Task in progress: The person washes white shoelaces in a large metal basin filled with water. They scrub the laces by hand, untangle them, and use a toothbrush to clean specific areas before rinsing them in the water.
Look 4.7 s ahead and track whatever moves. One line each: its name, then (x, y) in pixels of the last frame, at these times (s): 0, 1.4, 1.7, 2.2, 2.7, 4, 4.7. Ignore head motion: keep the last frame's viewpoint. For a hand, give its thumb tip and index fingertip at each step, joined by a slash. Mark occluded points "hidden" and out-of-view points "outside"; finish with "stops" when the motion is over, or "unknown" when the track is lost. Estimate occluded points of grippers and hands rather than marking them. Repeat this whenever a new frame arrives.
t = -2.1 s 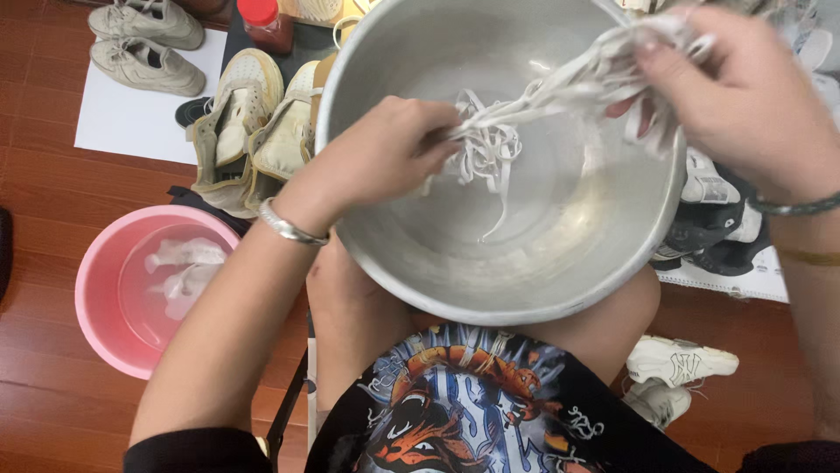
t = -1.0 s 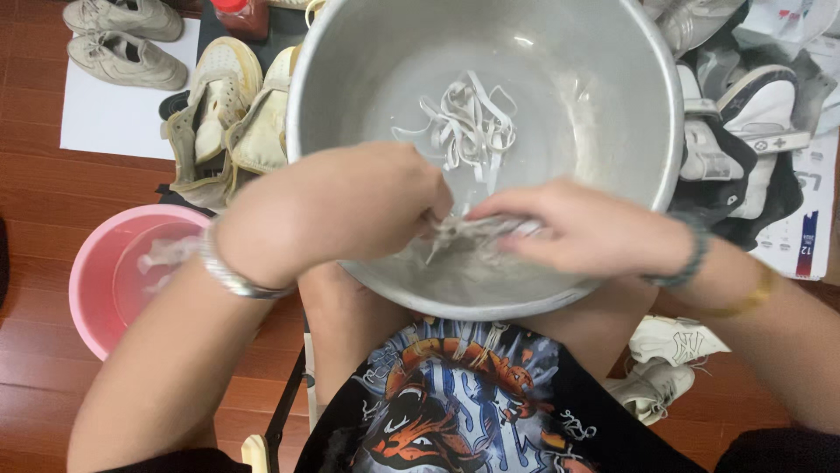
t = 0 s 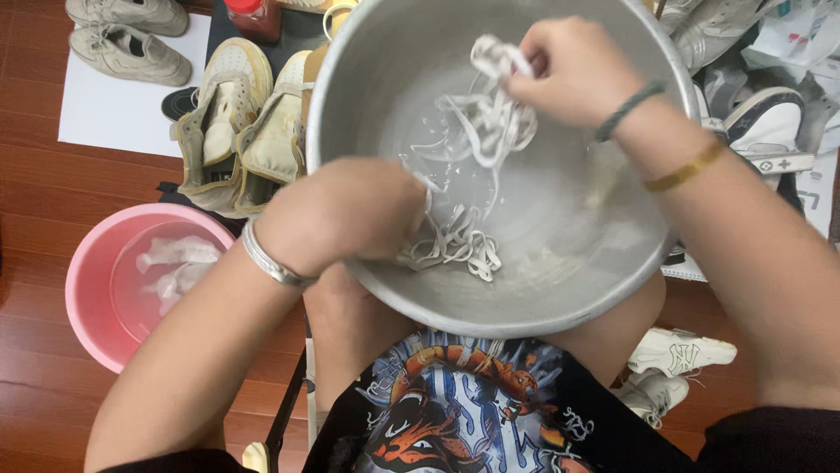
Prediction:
white shoelace bunch: (450, 242) (452, 206) stops
knotted white shoelace bunch: (496, 108) (515, 91) (502, 78) (496, 55) (507, 35) (499, 89) (516, 110)
left hand: (397, 219)/(394, 220) (449, 118)/(450, 109) (450, 56)/(444, 47) unknown
right hand: (507, 85)/(520, 72) outside outside outside (524, 62)/outside (537, 65)/(499, 78) (518, 77)/(517, 77)

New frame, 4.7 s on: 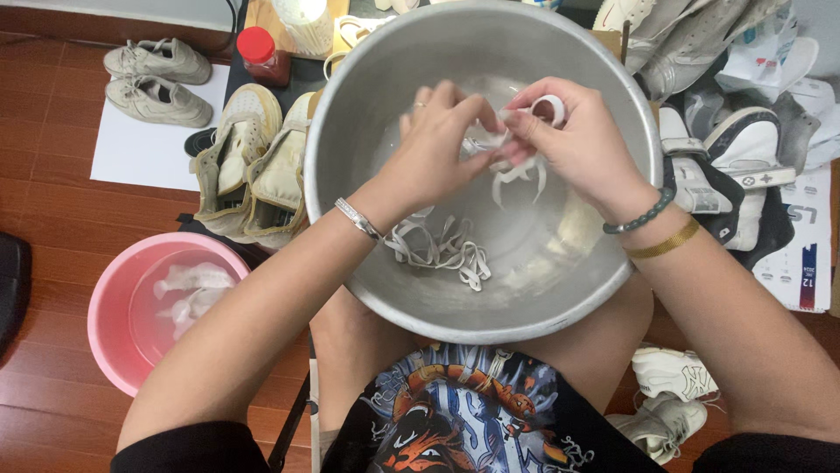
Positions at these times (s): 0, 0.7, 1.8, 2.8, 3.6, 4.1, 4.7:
large metal basin: (483, 171) (483, 171) (483, 171) (483, 171) (483, 171) (483, 171) (496, 201)
knotted white shoelace bunch: (505, 145) (500, 153) (496, 150) (507, 124) (496, 126) (463, 240) (463, 240)
left hand: (499, 159)/(487, 128) (470, 140)/(466, 132) (486, 89)/(472, 91) (484, 108)/(485, 93) (469, 73)/(463, 63) (353, 120)/(359, 118) (247, 136)/(276, 152)
right hand: (508, 114)/(507, 113) (510, 150)/(523, 142) (504, 129)/(518, 120) (514, 98)/(513, 87) (511, 110)/(511, 99) (617, 106)/(610, 100) (757, 119)/(706, 148)

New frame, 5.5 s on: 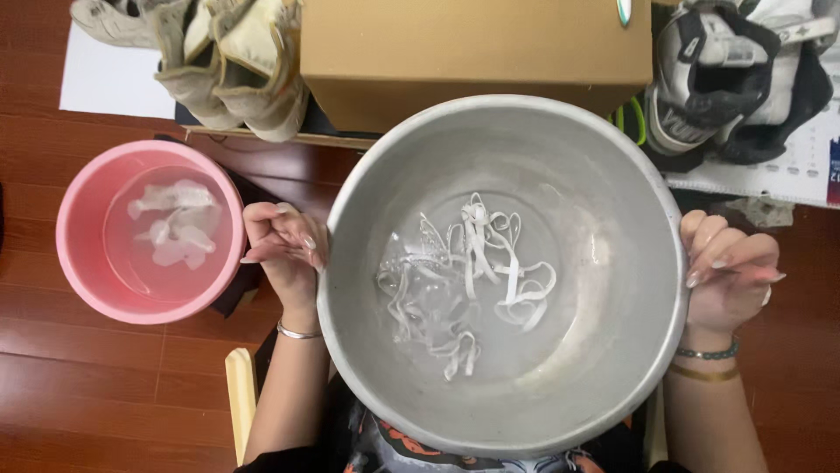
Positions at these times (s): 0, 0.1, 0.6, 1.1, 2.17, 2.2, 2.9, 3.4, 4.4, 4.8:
large metal basin: (503, 273) (498, 271) (496, 247) stops
knotted white shoelace bunch: (499, 256) (499, 256) (499, 256) (483, 268) (492, 262) (492, 262) (491, 261) (510, 238) (512, 239) (494, 258)
left hand: (249, 260)/(283, 214) (252, 257)/(285, 221) (378, 247)/(376, 232) (467, 237)/(476, 230) (480, 243)/(485, 232) (481, 246)/(483, 235) (441, 213)/(444, 203) (484, 228)/(490, 166) (473, 222)/(469, 226) (458, 231)/(460, 233)
right hand: (771, 282)/(714, 279) (766, 288)/(712, 283) (575, 286)/(577, 272) (485, 256)/(487, 246) (500, 256)/(507, 245) (500, 259)/(506, 247) (513, 292)/(533, 298) (542, 251)/(541, 259) (599, 226)/(600, 262) (597, 224)/(567, 229)

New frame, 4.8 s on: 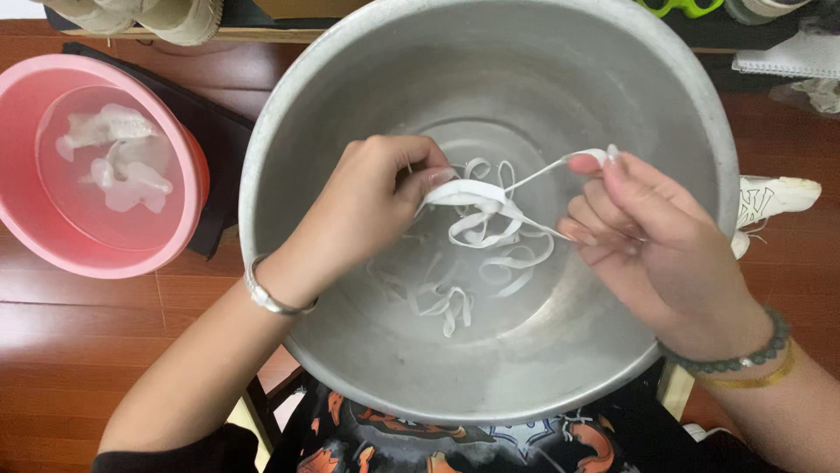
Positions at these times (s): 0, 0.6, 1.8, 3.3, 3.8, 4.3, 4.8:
knotted white shoelace bunch: (488, 208) (475, 236) (494, 215) (516, 218) stops
left hand: (442, 176)/(444, 176) (427, 232)/(440, 228) (472, 175)/(471, 149) (500, 209)/(495, 192) (514, 236)/(519, 197) (506, 257)/(511, 232) (488, 258)/(506, 226)
right hand: (624, 156)/(584, 167) (596, 175)/(579, 125) (520, 237)/(519, 214) (546, 217)/(552, 209) (539, 217)/(536, 204) (528, 225)/(530, 215) (527, 226)/(530, 214)

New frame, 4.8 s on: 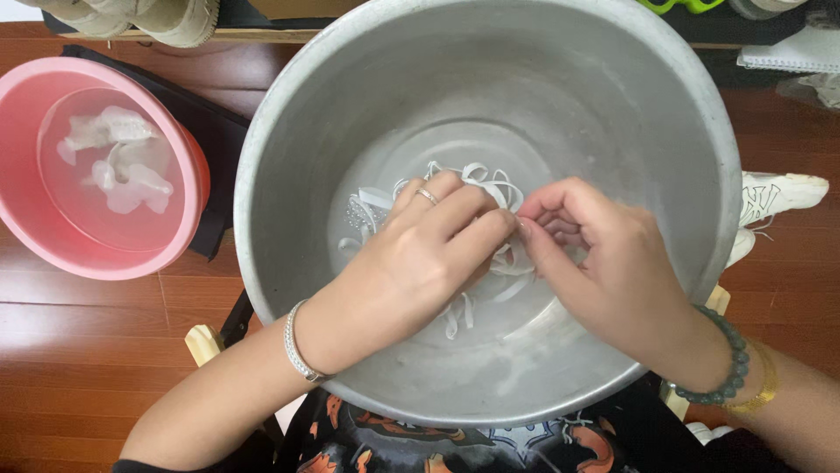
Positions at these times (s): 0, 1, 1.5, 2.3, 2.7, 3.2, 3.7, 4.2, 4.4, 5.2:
knotted white shoelace bunch: (508, 221) (499, 214) (500, 220) (503, 220) (518, 227) (490, 236) (471, 226) (488, 199) (520, 224) (497, 200)
left hand: (483, 262)/(502, 230) (475, 267)/(490, 235) (480, 269)/(492, 244) (473, 283)/(507, 252) (469, 301)/(491, 274) (446, 298)/(433, 292) (433, 245)/(406, 248) (462, 200)/(430, 202) (522, 216)/(501, 211) (255, 76)/(275, 117)
right hand: (525, 228)/(528, 215) (511, 248)/(512, 223) (510, 229)/(510, 213) (532, 226)/(523, 219) (566, 195)/(550, 202) (639, 194)/(611, 209) (686, 302)/(664, 323) (646, 302)/(625, 299) (587, 259)/(579, 207) (574, 227)/(577, 240)

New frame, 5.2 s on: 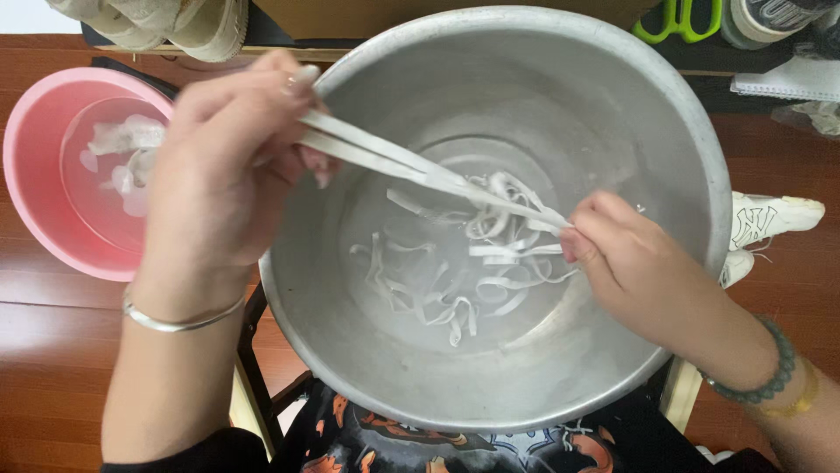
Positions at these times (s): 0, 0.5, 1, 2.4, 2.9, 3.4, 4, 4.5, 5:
knotted white shoelace bunch: (499, 208) (522, 196) (516, 181) (472, 170) (475, 199) (501, 197) (515, 178) (459, 191) (488, 190)
left hand: (282, 84)/(297, 122) (470, 230)/(457, 176) (432, 149)/(425, 161) (378, 154)/(424, 111) (391, 141)/(427, 105) (389, 146)/(423, 103) (496, 178)/(502, 179) (452, 175)/(453, 182) (469, 176)/(438, 153)
right hand: (571, 237)/(574, 250) (611, 191)/(587, 233) (580, 166)/(568, 165) (496, 160)/(473, 113) (458, 136)/(449, 120) (485, 78)/(504, 123) (547, 64)/(530, 70) (483, 159)/(459, 150) (504, 128)/(505, 156)

